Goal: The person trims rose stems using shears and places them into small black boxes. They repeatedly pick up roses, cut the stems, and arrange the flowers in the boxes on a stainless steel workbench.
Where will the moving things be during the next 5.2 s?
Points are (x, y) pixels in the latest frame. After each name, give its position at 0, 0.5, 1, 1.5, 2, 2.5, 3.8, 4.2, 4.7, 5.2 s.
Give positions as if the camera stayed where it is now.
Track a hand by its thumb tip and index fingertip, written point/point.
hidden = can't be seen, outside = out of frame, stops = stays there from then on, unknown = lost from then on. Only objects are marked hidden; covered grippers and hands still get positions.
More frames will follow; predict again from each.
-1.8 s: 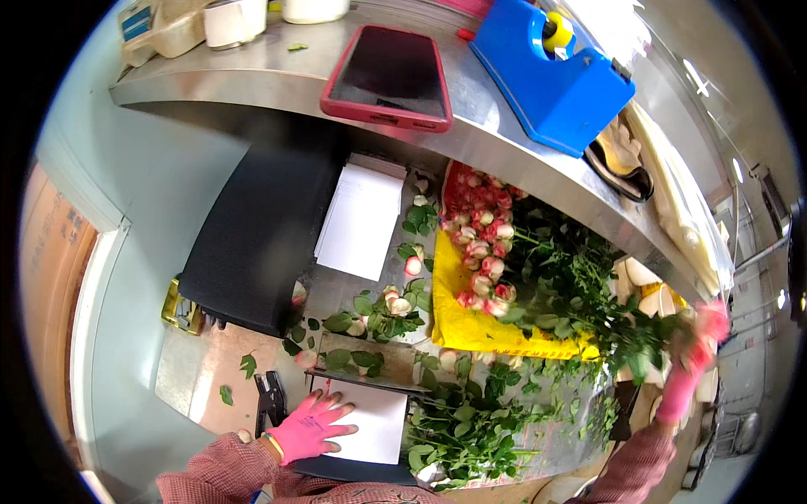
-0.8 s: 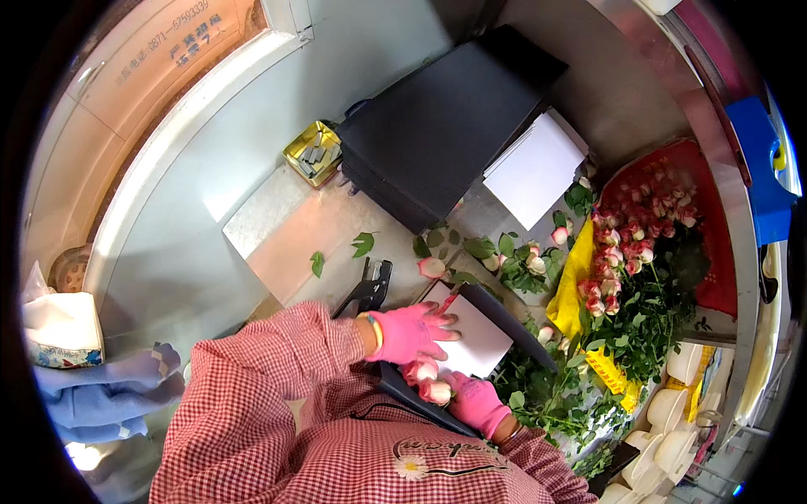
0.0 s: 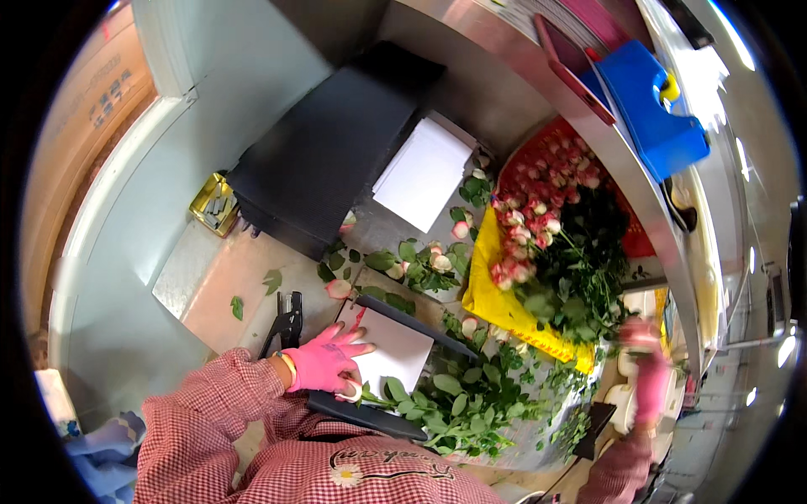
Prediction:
pink and white roses: (366, 394) (350, 398) (355, 395) (348, 395) stops
pink and white roses: (630, 334) (362, 376) (358, 376) (352, 375) (357, 374) hidden hidden hidden hidden hidden
pink and white roses: hidden hidden (517, 279) (409, 376) (387, 364) (359, 370) hidden (368, 366) (365, 358) hidden
pink and white roses: hidden hidden hidden hidden hidden hidden (677, 343) (390, 343) (375, 323) (356, 324)
left hand: (349, 393)/(353, 383) (350, 393)/(363, 354) (351, 382)/(357, 365) (347, 384)/(357, 366) (354, 385)/(357, 355) (348, 384)/(362, 353) (337, 374)/(355, 349) (356, 381)/(371, 350) (355, 382)/(370, 350) (347, 352)/(366, 337)
right hand: (636, 354)/(632, 345) (373, 388)/(376, 375) (529, 303)/(529, 299) (461, 393)/(452, 380) (406, 378)/(407, 361) (436, 342)/(434, 323) (675, 360)/(693, 340) (396, 365)/(404, 346) (396, 343)/(396, 329) (379, 338)/(375, 317)

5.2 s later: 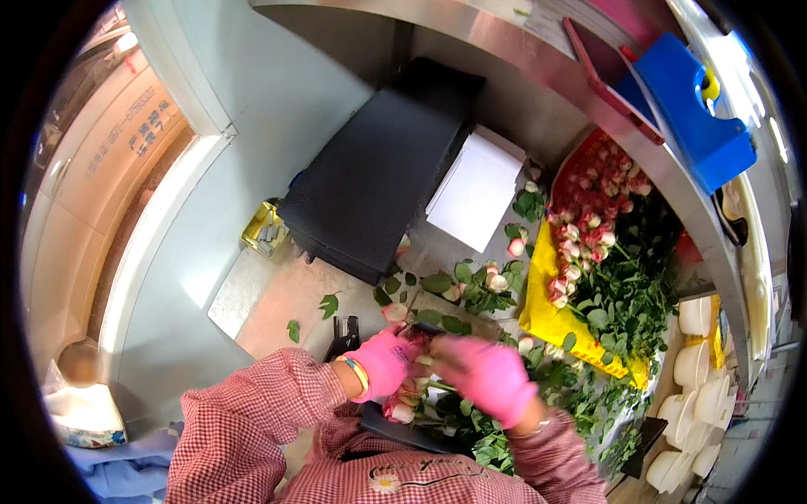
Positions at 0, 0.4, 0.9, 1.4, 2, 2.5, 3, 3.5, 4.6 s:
pink and white roses: (419, 346) (423, 369) (432, 349) hidden hidden hidden hidden hidden hidden
white paper sheet: (474, 190) (479, 203) (550, 334) (433, 381) (432, 385) hidden hidden hidden hidden
black cardboard bouquet wrapper: (410, 431) (410, 431) (410, 431) (410, 431) (417, 438) (415, 409) (415, 397) (431, 385) (432, 391)
black plier stapler: (343, 338) (343, 338) (343, 338) (343, 338) (343, 338) (343, 338) (343, 338) (343, 338) (351, 356)
left hand: (410, 373)/(428, 359) (402, 386)/(431, 380) (403, 385)/(432, 374) (403, 378)/(415, 366) (411, 398)/(444, 384) (427, 383)/(446, 363) (411, 379)/(400, 360) (416, 371)/(409, 352) (337, 390)/(344, 353)
right hand: (442, 364)/(439, 343) (493, 234)/(507, 231) (551, 360)/(561, 335) (449, 404)/(455, 405) (467, 477)/(478, 469) (444, 391)/(452, 382) (456, 352)/(465, 322) (429, 390)/(429, 381) (406, 376)/(405, 344)

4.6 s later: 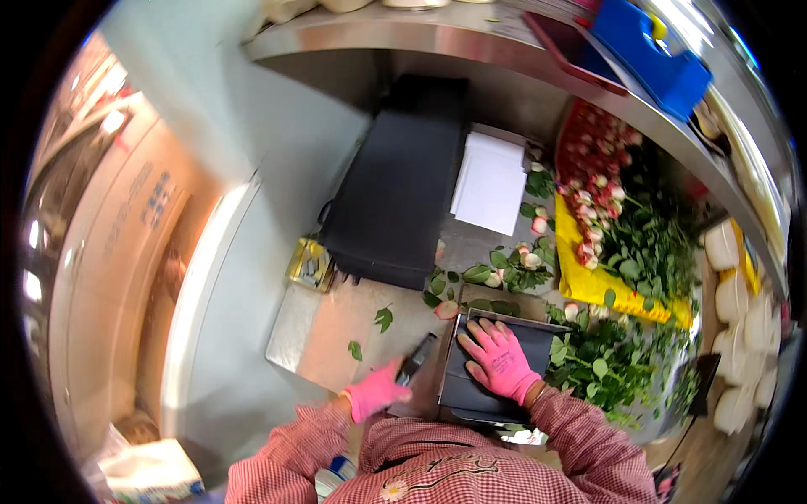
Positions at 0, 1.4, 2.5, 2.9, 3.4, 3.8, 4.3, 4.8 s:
black cardboard bouquet wrapper: (498, 368) (483, 364) (546, 366) (589, 399) (583, 404) (575, 409) (582, 415) (593, 395)
black plier stapler: (415, 360) (549, 400) (646, 423) (670, 426) (642, 369) (652, 360) (645, 379) (665, 362)
left hand: (409, 396)/(407, 361) (470, 426)/(497, 392) (570, 371)/(567, 360) (616, 377)/(614, 364) (614, 375)/(613, 371) (608, 373)/(598, 369) (614, 374)/(607, 374) (612, 421)/(620, 401)
right hand: (470, 365)/(463, 336) (552, 418)/(552, 407) (631, 431)/(626, 425) (664, 444)/(663, 424) (646, 369)/(639, 362) (653, 373)/(644, 358) (647, 389)/(636, 380) (659, 383)/(654, 367)

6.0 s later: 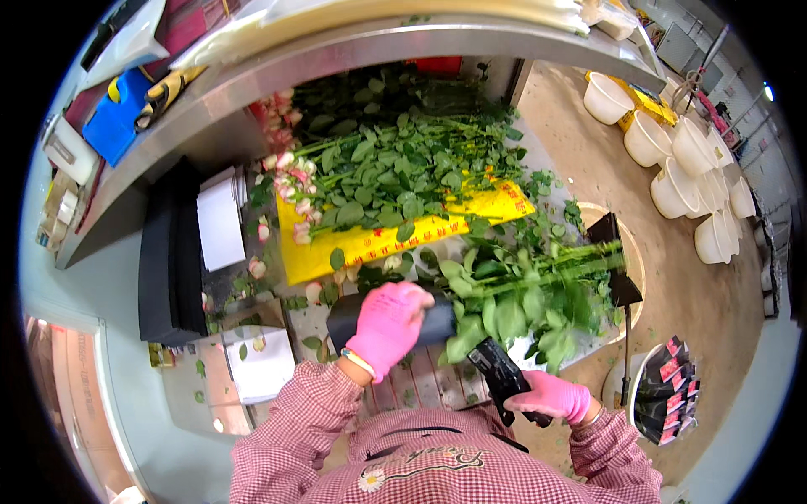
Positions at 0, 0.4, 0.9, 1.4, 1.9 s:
black cardboard bouquet wrapper: (391, 321) (375, 296) (360, 310) (389, 341) (389, 349)
black plier stapler: (504, 378) (469, 338) (458, 351) (504, 385) (305, 259)
left hand: (423, 323)/(425, 309) (415, 306)/(423, 286) (419, 329)/(429, 324) (438, 405)/(444, 396) (313, 282)/(294, 258)
right hand: (501, 406)/(499, 397) (469, 357)/(471, 354) (453, 371)/(467, 375) (505, 412)/(506, 405) (559, 387)/(543, 378)

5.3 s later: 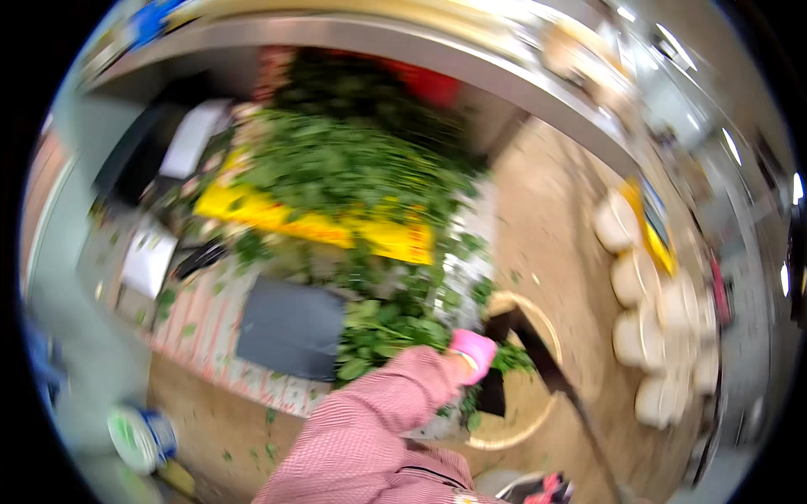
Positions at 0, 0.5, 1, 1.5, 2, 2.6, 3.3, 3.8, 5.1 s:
black cardboard bouquet wrapper: (293, 328) (277, 324) (278, 328) (284, 303) (268, 311) (246, 322) (283, 316) (280, 317) (301, 345)
black lever stem cutter: hidden (520, 385) (565, 381) stops
yellow rubber band: hidden hidden hidden hidden (594, 65) (513, 307) (468, 391) (460, 379) hidden
left hand: (475, 364)/(476, 360) (467, 376)/(475, 347) (469, 393)/(487, 357) (464, 401)/(479, 364) (469, 398)/(490, 360) (447, 384)/(473, 343) (455, 388)/(483, 342) (458, 387)/(481, 352) (515, 427)/(540, 395)

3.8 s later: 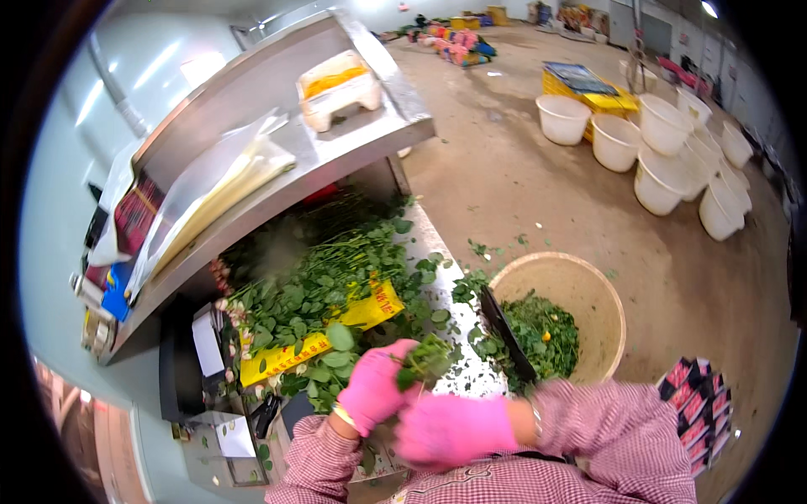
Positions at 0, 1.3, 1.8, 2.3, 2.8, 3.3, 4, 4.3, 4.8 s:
black cardboard bouquet wrapper: (300, 413) (324, 432) (326, 425) (328, 417) (331, 406) (319, 369) (514, 475) outside outside
clear plastic flower sleeve: (214, 202) (214, 202) (192, 191) (204, 184) (199, 195) (161, 166) (654, 342) (716, 473) hidden
left hand: (422, 390)/(417, 356) (496, 391)/(500, 351) (185, 255)/(174, 240) (176, 248)/(171, 249) (164, 200)/(168, 200) (147, 239)/(136, 232) outside outside/(633, 466) outside
right hand: (418, 450)/(422, 436) (482, 391)/(468, 385) (460, 350)/(490, 325) (436, 334)/(462, 331) (283, 333)/(273, 265) (242, 245)/(253, 212) (596, 385)/(631, 368) outside/(699, 498) unknown

